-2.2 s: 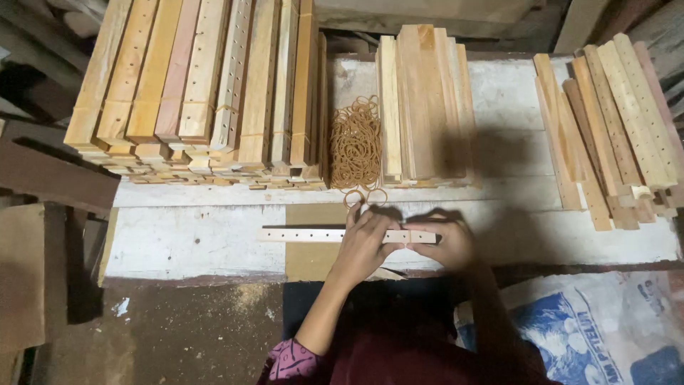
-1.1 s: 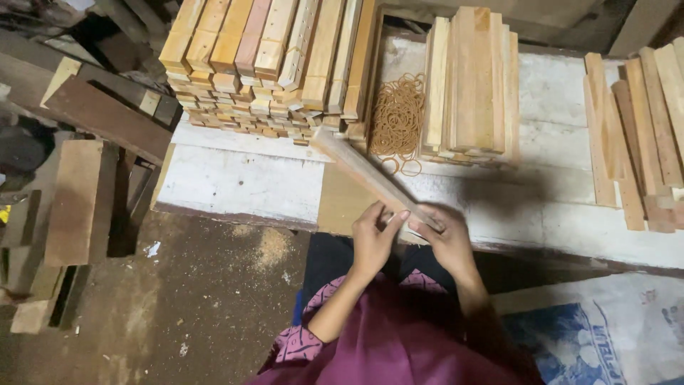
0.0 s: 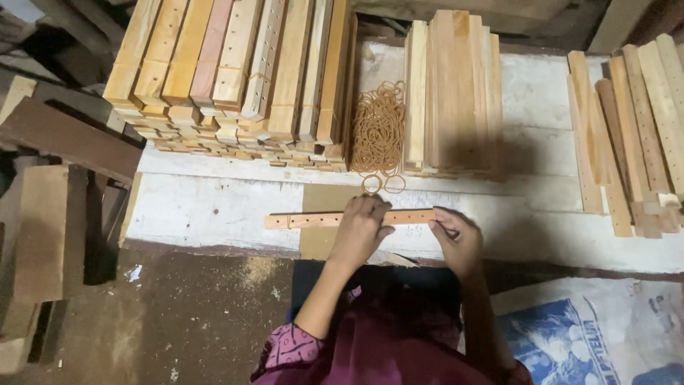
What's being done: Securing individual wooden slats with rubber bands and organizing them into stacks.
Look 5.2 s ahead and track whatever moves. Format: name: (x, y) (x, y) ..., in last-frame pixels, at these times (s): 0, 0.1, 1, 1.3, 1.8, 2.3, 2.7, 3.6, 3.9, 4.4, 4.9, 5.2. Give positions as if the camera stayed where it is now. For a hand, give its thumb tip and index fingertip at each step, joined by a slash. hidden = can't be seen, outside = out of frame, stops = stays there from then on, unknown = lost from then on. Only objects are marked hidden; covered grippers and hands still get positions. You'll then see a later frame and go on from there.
pinkish drilled wooden slat bundle: (353, 218) (354, 220) (340, 223) (341, 221) (346, 219) (345, 218) (352, 216) (351, 222) (354, 222) (354, 223) (352, 230) (352, 239)
tan rubber band: hidden hidden hidden hidden (414, 214) (436, 214) (413, 214) (418, 222) (419, 220) (417, 224) hidden hidden
left hand: (391, 233)/(388, 209) (397, 229)/(395, 210) (395, 229)/(388, 211) (395, 227)/(392, 210) (408, 217)/(407, 210) (411, 223)/(404, 206) (415, 219)/(414, 195) (421, 234)/(417, 211) (409, 233)/(402, 212) (406, 237)/(406, 212) (396, 251)/(400, 229) (386, 269)/(392, 253)
right hand: (426, 224)/(433, 209) (427, 225)/(436, 207) (380, 196)/(377, 196) (377, 164)/(375, 162) (432, 208)/(424, 215) (430, 231)/(440, 197) (403, 228)/(407, 214) (422, 215)/(418, 203) (430, 237)/(429, 211) (417, 236)/(410, 216) (415, 246)/(404, 241) (408, 264)/(406, 265)

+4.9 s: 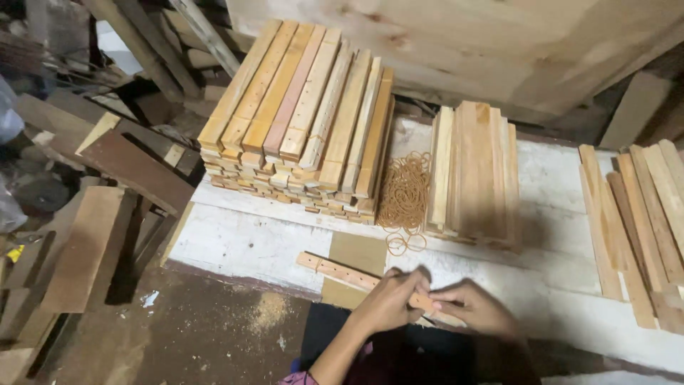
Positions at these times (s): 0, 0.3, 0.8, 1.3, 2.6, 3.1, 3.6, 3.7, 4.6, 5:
pinkish drilled wooden slat bundle: (376, 287) (375, 295) (378, 248) (359, 117) (335, 91) (333, 112) stops
pale orange-grained wooden slat bundle: (602, 210) (602, 210) (602, 210) (602, 210) (602, 210) (602, 210) (602, 210) (602, 210) (611, 237) (555, 271)
left hand: (419, 311)/(425, 289) (409, 327)/(417, 311) (420, 303)/(424, 302) (341, 168)/(359, 152) (321, 135)/(328, 121) (470, 239)/(484, 235) (575, 289)/(580, 279) (580, 290)/(584, 280) (594, 287)/(583, 283) (520, 304)/(523, 295)
right hand: (437, 310)/(427, 303) (430, 327)/(427, 328) (439, 310)/(427, 288) (351, 172)/(370, 145) (330, 130)/(333, 119) (466, 254)/(460, 243) (602, 284)/(621, 279) (601, 277)/(625, 272) (589, 285)/(609, 281) (560, 297)/(559, 284)

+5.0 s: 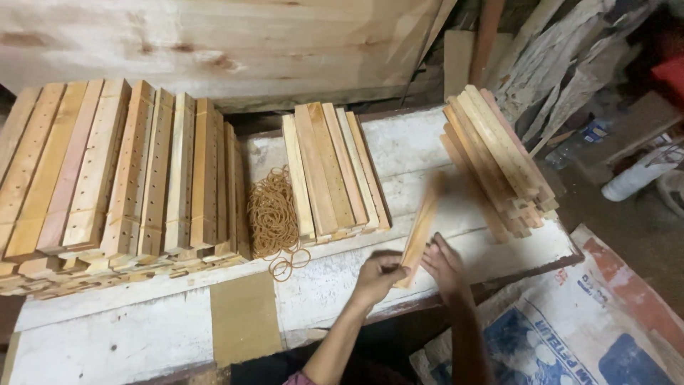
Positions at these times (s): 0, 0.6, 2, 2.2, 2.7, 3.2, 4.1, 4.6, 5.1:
pale orange-grained wooden slat bundle: (420, 231) (290, 298) (278, 309) (278, 311) (273, 314) (275, 312) stops
tan rubber band: hidden hidden hidden hidden hidden hidden (347, 296) (359, 283) (337, 292)
left hand: (405, 273)/(406, 263) (214, 320)/(200, 315) (207, 342)/(199, 321) (207, 344)/(199, 324) (259, 306)/(256, 301) (272, 290)/(268, 283) (339, 299)/(336, 295) (337, 301)/(328, 280) (332, 304)/(322, 279)
right hand: (435, 250)/(435, 237) (362, 293)/(371, 264) (358, 291)/(357, 275) (354, 292)/(356, 276) (294, 268)/(291, 265) (290, 258)/(295, 257) (360, 298)/(365, 290) (355, 305)/(355, 272) (326, 313)/(327, 282)

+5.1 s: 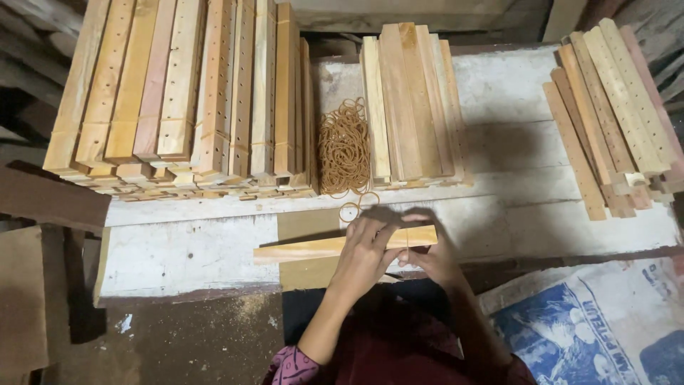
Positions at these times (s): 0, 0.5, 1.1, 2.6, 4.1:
tan rubber band: (407, 240) (423, 232) (417, 243) hidden (278, 255)
left hand: (405, 251)/(398, 224) (404, 238)/(398, 214) (407, 258)/(402, 233) (365, 264)/(355, 277) (357, 259)/(351, 238)
right hand: (393, 257)/(398, 228) (454, 244)/(440, 225) (419, 241)/(417, 226) (381, 268)/(376, 246) (400, 220)/(395, 214)

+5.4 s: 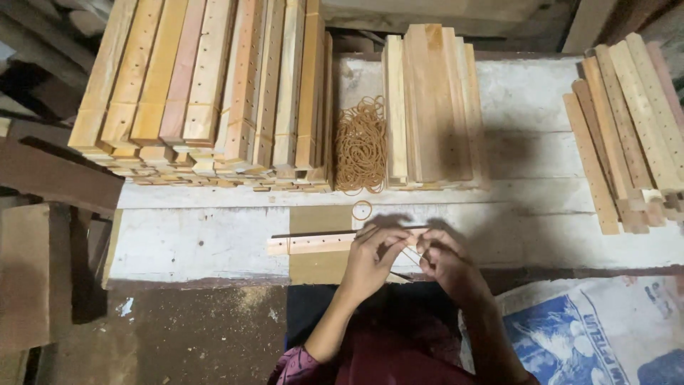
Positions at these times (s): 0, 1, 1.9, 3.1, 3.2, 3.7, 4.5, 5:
pale orange-grained wooden slat bundle: (348, 242) (355, 240) (359, 247) (359, 247) (361, 247) (358, 247) (346, 268) (320, 244)
tan rubber band: (289, 245) (287, 243) (286, 247) (288, 247) (290, 247) (290, 247) (272, 250) (224, 196)
tan rubber band: (413, 251) (448, 244) (422, 249) (424, 246) (426, 248) (419, 243) hidden hidden
left hand: (407, 245)/(409, 237) (408, 249)/(402, 227) (412, 259)/(407, 235) (415, 258)/(415, 233) (415, 259)/(414, 232) (412, 257)/(403, 239) (382, 293)/(393, 266) (363, 296)/(352, 275)
right hand: (430, 251)/(427, 243) (430, 258)/(444, 223) (406, 262)/(414, 248) (431, 234)/(427, 226) (436, 232)/(435, 222) (421, 259)/(414, 232) (400, 279)/(396, 279) (387, 270)/(369, 248)

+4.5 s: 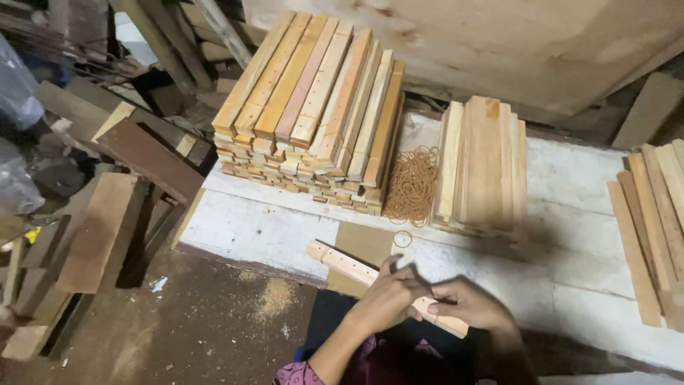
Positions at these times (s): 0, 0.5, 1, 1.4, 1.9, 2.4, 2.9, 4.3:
pale orange-grained wooden slat bundle: (385, 288) (374, 251) (334, 112) (341, 77) (342, 79) (340, 78) (343, 77) (338, 82)
tan rubber band: (324, 255) (309, 193) hidden hidden hidden hidden hidden hidden
left hand: (415, 316)/(430, 292) (410, 295)/(403, 277) (336, 131)/(323, 107) (338, 92)/(336, 76) (338, 93)/(338, 78) (331, 97)/(346, 84) (336, 99)/(348, 82) (337, 157)/(306, 120)
right hand: (432, 311)/(428, 311) (426, 293)/(411, 272) (342, 146)/(349, 124) (341, 103)/(347, 95) (343, 110)/(347, 93) (341, 90)/(349, 81) (325, 130)/(337, 106) (357, 153)/(359, 132)

